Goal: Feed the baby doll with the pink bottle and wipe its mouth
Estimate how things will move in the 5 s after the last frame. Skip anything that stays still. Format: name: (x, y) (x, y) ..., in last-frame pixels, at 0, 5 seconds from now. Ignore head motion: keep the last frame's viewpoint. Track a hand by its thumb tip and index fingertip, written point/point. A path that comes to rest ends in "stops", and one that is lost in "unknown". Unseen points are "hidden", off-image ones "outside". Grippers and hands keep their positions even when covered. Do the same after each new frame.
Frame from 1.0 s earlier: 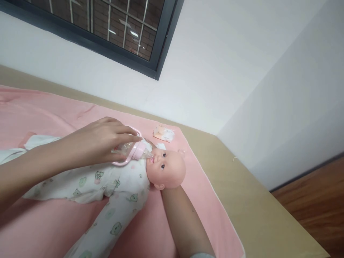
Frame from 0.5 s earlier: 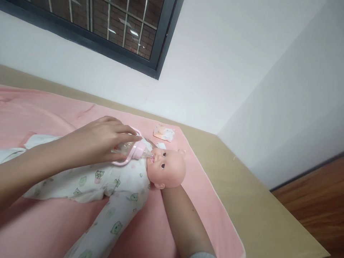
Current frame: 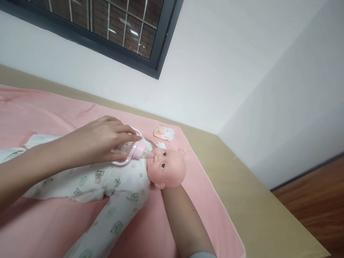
pink baby bottle: (132, 149) (98, 122)
left hand: (130, 153)/(141, 142) (162, 136)/(158, 138)
right hand: (167, 190)/(166, 187) (163, 149)/(165, 143)

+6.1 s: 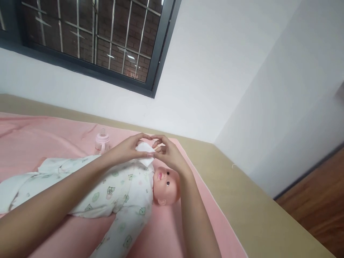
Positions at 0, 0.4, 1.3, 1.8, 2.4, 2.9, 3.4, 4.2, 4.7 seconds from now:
folded white wipe: (145, 153) (148, 168) (151, 176) (152, 172) (154, 172) (153, 176) (154, 172) (157, 176) (157, 174)
left hand: (154, 154)/(152, 139) (154, 166)/(155, 164) (154, 174)/(156, 175) (156, 169)/(156, 170) (157, 169)/(161, 169) (156, 176)/(160, 174) (154, 169)/(161, 163) (159, 171)/(164, 171) (159, 168)/(163, 167)
right hand: (152, 153)/(151, 139) (173, 139)/(170, 139) (168, 157)/(168, 159) (168, 157)/(167, 159) stops

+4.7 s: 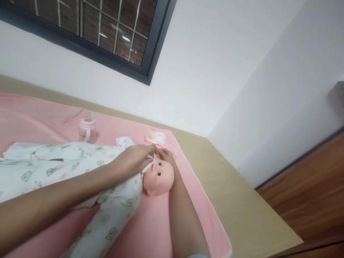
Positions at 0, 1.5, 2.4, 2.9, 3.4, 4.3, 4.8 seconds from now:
folded white wipe: (147, 164) (146, 164) (147, 166) (137, 146) (152, 133) (154, 150) (154, 150)
left hand: (150, 158)/(154, 157) (147, 160)/(150, 159) (150, 160)/(155, 159) (143, 141)/(143, 138) (124, 113)/(122, 110) unknown
right hand: (159, 150)/(158, 151) (158, 149)/(158, 151) (158, 150)/(159, 150) (152, 149)/(143, 148) (162, 137)/(158, 138) (173, 153)/(176, 147) (171, 155)/(177, 149)

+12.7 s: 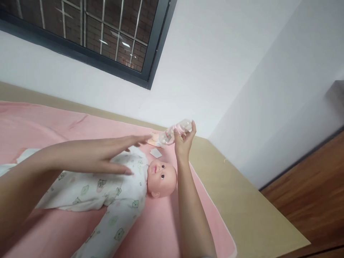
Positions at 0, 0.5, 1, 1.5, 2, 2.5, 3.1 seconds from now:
pink baby bottle: (175, 133) (139, 134) (133, 132) (104, 127) (99, 131) (95, 134) (98, 133)
clear bottle cap: (186, 126) (149, 123) (164, 120) (183, 137) (172, 156) stops
left hand: (137, 160)/(142, 131) (144, 145)/(143, 117) (135, 138)/(140, 118) (107, 127)/(104, 118) unknown
right hand: (176, 130)/(192, 122) (137, 136)/(156, 115) (157, 128)/(177, 113) (176, 138)/(189, 133) (171, 157)/(178, 151) (171, 159)/(178, 152) (172, 153)/(178, 148)

